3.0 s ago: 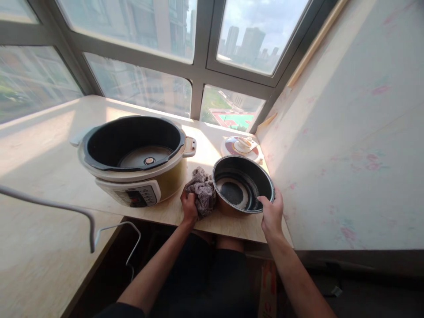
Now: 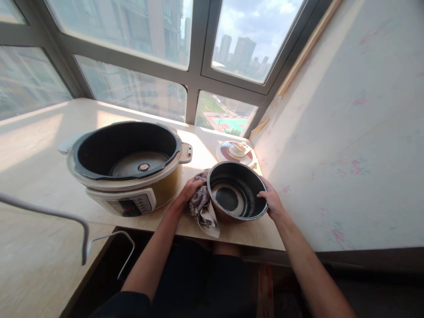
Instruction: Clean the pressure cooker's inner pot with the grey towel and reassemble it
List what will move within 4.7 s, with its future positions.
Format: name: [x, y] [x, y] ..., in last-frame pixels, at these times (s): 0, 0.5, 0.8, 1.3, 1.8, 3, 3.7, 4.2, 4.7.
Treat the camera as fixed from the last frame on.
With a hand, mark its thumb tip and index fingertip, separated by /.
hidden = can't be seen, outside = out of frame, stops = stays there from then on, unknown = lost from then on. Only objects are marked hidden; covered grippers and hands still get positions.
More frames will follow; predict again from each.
grey towel: [202, 205] [210, 228] [229, 216] [254, 200] [260, 213] [214, 171] [259, 181] [255, 162] [227, 188]
black-lined inner pot: [237, 192] [241, 194] [248, 194] [241, 185] [247, 184] [251, 191] [237, 183] [238, 188] [238, 188]
left hand: [203, 183]/[206, 181] [197, 209]/[197, 209] unknown
right hand: [258, 194]/[257, 175] [258, 184]/[258, 176] [267, 180]/[257, 175] [272, 183]/[254, 179] [272, 184]/[255, 178] [260, 182]/[253, 178] [261, 181]/[252, 179] unknown

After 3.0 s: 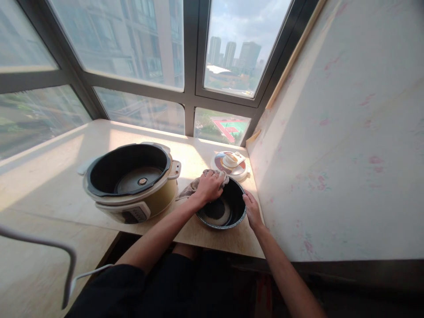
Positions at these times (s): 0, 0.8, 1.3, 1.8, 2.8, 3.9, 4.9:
grey towel: [202, 184] [235, 195] [212, 186] [193, 206] hidden [94, 158] [154, 176]
black-lined inner pot: [223, 205] [212, 200] [191, 202] stops
left hand: [221, 188]/[224, 178] [235, 194]/[240, 185] [209, 192]/[210, 170] [171, 198]/[179, 184] [102, 180]/[98, 147] [95, 167]/[96, 171] [88, 164]/[85, 174]

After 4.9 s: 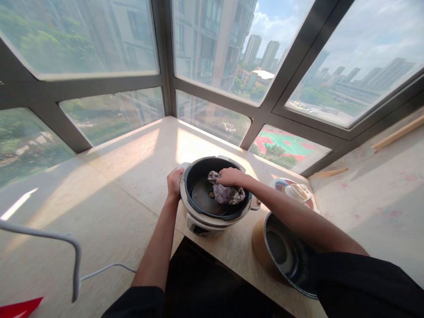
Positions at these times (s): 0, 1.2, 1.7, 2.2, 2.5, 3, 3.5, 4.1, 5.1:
grey towel: [227, 192] [233, 173] [204, 200] [226, 183] [204, 167] [196, 166] [236, 166] [253, 201] [168, 212]
left hand: [183, 169]/[180, 177] [184, 169]/[180, 176] [184, 169]/[182, 176] [183, 169]/[180, 178] [182, 169]/[183, 176] [183, 169]/[185, 175] [182, 169]/[180, 178] [184, 168]/[184, 176] [153, 203]/[165, 191]
right hand: [217, 182]/[219, 180] [219, 187]/[220, 191] [195, 189]/[191, 183] [226, 186]/[224, 189] [210, 169]/[203, 169] [199, 167]/[188, 164] [235, 156]/[235, 160] [261, 191]/[252, 185] [178, 218]/[172, 195]

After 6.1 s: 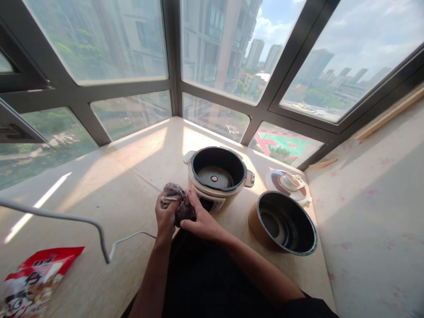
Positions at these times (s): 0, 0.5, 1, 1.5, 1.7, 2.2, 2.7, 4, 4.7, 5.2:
grey towel: [178, 203] [190, 194] [181, 167] [186, 173] [182, 174] [200, 193] [214, 202] [249, 215] [251, 221] [255, 222]
left hand: [178, 197]/[170, 191] [196, 195]/[181, 185] [181, 159]/[180, 158] [191, 158]/[190, 159] [183, 167]/[183, 167] [204, 200]/[201, 184] [234, 213]/[234, 196] [253, 219]/[243, 204] [231, 226]/[226, 218] [256, 231]/[247, 203]
right hand: [184, 224]/[189, 186] [238, 164]/[242, 162] [243, 171]/[240, 163] [243, 170]/[242, 161] [243, 170]/[241, 161] [243, 171]/[240, 164] [243, 171]/[240, 165] [244, 233]/[244, 211] [258, 217]/[255, 211] [252, 222]/[252, 210]

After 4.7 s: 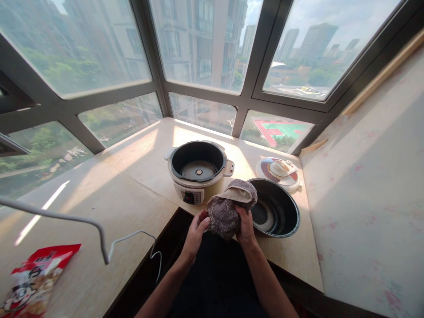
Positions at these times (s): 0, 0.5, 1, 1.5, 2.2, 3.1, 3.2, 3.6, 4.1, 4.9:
grey towel: [229, 209] [225, 209] [224, 221] [227, 214] [210, 205] [213, 209] [218, 209] [219, 226] [217, 227] [216, 221]
left hand: [208, 215]/[207, 209] [224, 217]/[213, 191] [208, 195]/[207, 187] [213, 215]/[214, 197] [223, 223]/[210, 198] [214, 213]/[207, 207] [215, 213]/[212, 207] [216, 213]/[222, 220] [213, 203]/[228, 214] [212, 219]/[206, 203]
right hand: [235, 204]/[235, 200] [225, 209]/[227, 199] [234, 214]/[235, 194] [234, 204]/[236, 190] [206, 223]/[208, 198] [221, 227]/[224, 202] [221, 225]/[226, 197] [225, 245]/[220, 198] [219, 227]/[218, 206] [220, 239]/[219, 202]

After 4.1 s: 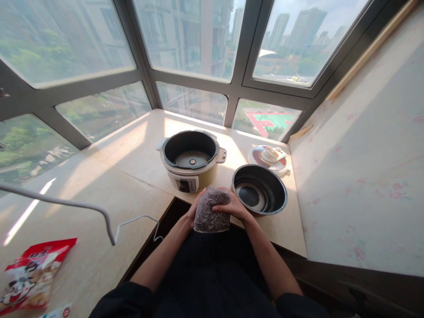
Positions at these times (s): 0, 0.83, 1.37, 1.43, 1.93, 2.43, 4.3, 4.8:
grey towel: [212, 210] [211, 204] [215, 195] [214, 194] [211, 185] [219, 176] [202, 182] [215, 162]
pressure cooker base: [191, 160] [191, 160] [191, 160] [191, 160] [191, 160] [189, 156] [182, 152] [183, 154]
left hand: [208, 189]/[222, 198] [207, 203]/[201, 190] [203, 200]/[201, 190] [191, 198]/[186, 189] [180, 158]/[164, 151] [173, 156]/[168, 148] [188, 163]/[161, 163] unknown
right hand: [213, 209]/[213, 191] [215, 219]/[213, 187] [216, 197]/[224, 185] [213, 196]/[224, 183] [208, 190]/[217, 177] [216, 177]/[226, 167] [197, 187]/[208, 174] [214, 161]/[221, 153]

